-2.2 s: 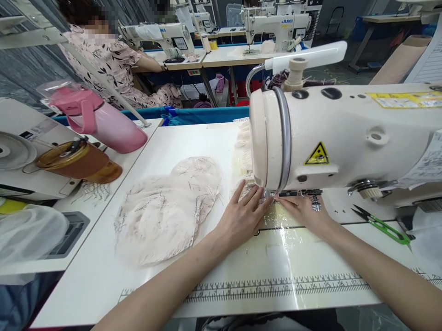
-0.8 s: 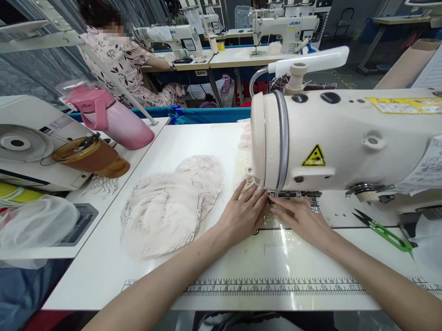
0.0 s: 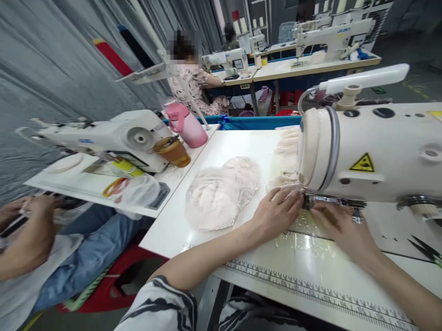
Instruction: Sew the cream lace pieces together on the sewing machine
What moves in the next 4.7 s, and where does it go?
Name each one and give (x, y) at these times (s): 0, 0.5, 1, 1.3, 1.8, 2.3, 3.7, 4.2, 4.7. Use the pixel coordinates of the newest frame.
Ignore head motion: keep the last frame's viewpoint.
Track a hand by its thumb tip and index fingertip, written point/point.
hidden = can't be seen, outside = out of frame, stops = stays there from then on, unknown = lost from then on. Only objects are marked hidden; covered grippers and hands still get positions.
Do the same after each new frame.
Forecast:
cream lace piece: (211, 199) (209, 194) (217, 180) (212, 183) (231, 212) (295, 249) (295, 237) (295, 237) (289, 217)
left hand: (296, 210)/(302, 200) (227, 210)/(229, 213) (233, 188)/(234, 191) (197, 165)/(198, 172) (235, 185)/(231, 190) (303, 225)/(305, 218) (309, 224)/(311, 207) (310, 224)/(312, 209) (285, 264)/(289, 262)
right hand: (314, 215)/(314, 208) (317, 217)/(313, 211) (317, 216)/(311, 211) (322, 215)/(311, 209) (320, 209)/(312, 207) (329, 206)/(319, 203) (334, 203)/(313, 194) (329, 211)/(312, 204) (327, 221)/(316, 229)

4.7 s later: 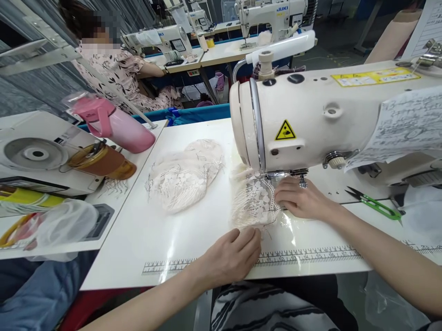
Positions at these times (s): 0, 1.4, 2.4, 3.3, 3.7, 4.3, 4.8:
cream lace piece: (254, 202) (249, 185) (254, 185) (250, 181) stops
left hand: (255, 247)/(259, 243) (260, 208)/(270, 204) (265, 208)/(274, 199) (246, 204)/(260, 195) (255, 204)/(266, 187) (264, 203)/(268, 186) (259, 199)/(265, 195)
right hand: (286, 196)/(279, 206) (277, 205)/(270, 203) (282, 193)/(276, 193) (274, 198)/(263, 200) (275, 193)/(267, 196) (279, 191)/(269, 188) (278, 192)/(268, 192)

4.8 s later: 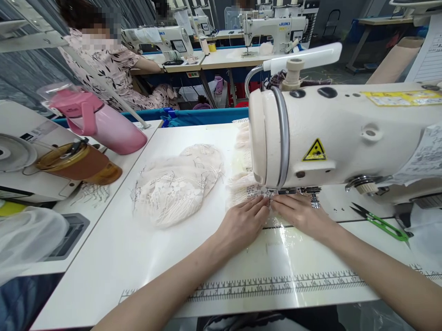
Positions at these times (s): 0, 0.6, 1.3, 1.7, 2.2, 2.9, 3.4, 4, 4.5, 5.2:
cream lace piece: (251, 192) (251, 187) (250, 187) (251, 188) (251, 190) (249, 185) (249, 184) (248, 185) (249, 186) (244, 182)
left hand: (264, 215)/(270, 210) (259, 216)/(267, 207) (264, 215)/(270, 200) (268, 217)/(271, 199) (265, 218)/(275, 206) (258, 211)/(266, 201) (258, 212)/(266, 199) (270, 214)/(270, 198) (271, 216)/(272, 200) (268, 211)/(265, 195)
right hand: (284, 207)/(273, 206) (277, 212)/(270, 214) (280, 209)/(274, 209) (284, 204)/(279, 202) (286, 206)/(273, 200) (276, 212)/(266, 214) (281, 208)/(270, 209) (282, 201)/(276, 199) (283, 205)/(272, 201) (274, 210)/(268, 197)

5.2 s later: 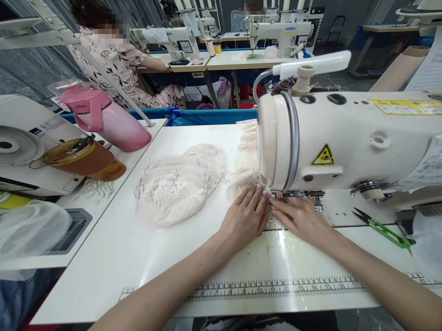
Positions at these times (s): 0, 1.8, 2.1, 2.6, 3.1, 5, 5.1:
cream lace piece: (171, 191) (276, 244) (283, 256) (268, 233) (266, 226) (264, 203) (265, 203)
left hand: (270, 213)/(268, 197) (262, 243)/(275, 243) (283, 252)/(291, 238) (274, 221)/(280, 204) (271, 214)/(275, 200) (266, 210)/(268, 216) (266, 213)/(274, 213)
right hand: (276, 212)/(271, 199) (291, 204)/(285, 196) (295, 212)/(282, 212) (291, 208)/(279, 208) (292, 208)/(276, 203) (289, 212)/(279, 215) (288, 212)/(279, 216)

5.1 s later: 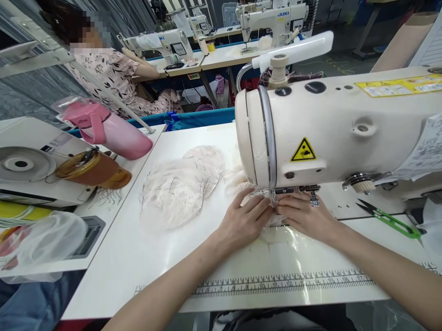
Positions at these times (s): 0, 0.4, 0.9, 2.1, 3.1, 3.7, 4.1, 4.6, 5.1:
cream lace piece: (262, 200) (266, 205) (267, 205) (255, 192) (254, 188) (252, 188) (255, 190) (258, 192) (255, 195)
left hand: (264, 210)/(272, 209) (262, 217)/(276, 201) (261, 218)/(274, 200) (257, 213)/(271, 202) (263, 217)/(268, 198) (265, 215)/(269, 196) (264, 212)/(273, 200) (260, 209)/(265, 208) (262, 217)/(257, 223)
right hand: (287, 208)/(278, 212) (282, 210)/(275, 214) (284, 208)/(275, 212) (284, 206)/(273, 205) (281, 206)/(274, 207) (286, 205)/(271, 198) (284, 202)/(272, 198) (283, 205)/(272, 202) (276, 219)/(271, 218)

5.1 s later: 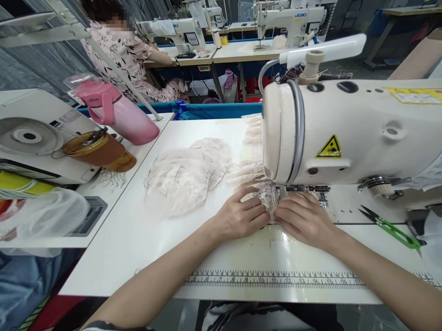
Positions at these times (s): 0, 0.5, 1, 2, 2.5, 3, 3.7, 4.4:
cream lace piece: (261, 190) (258, 188) (262, 186) (260, 185) (257, 185) (256, 182) (253, 178) (252, 175)
left hand: (267, 212)/(261, 218) (269, 215)/(267, 218) (257, 211)/(273, 197) (272, 212)/(275, 195) (275, 213)/(277, 194) (268, 208)/(273, 202) (264, 198)/(268, 199) (265, 203)/(276, 194)
right hand: (280, 216)/(275, 215) (277, 221)/(273, 226) (273, 222)/(269, 225) (286, 211)/(280, 216) (288, 203)/(288, 203) (283, 210)/(276, 212) (282, 207)/(273, 206) (291, 200)/(275, 197)

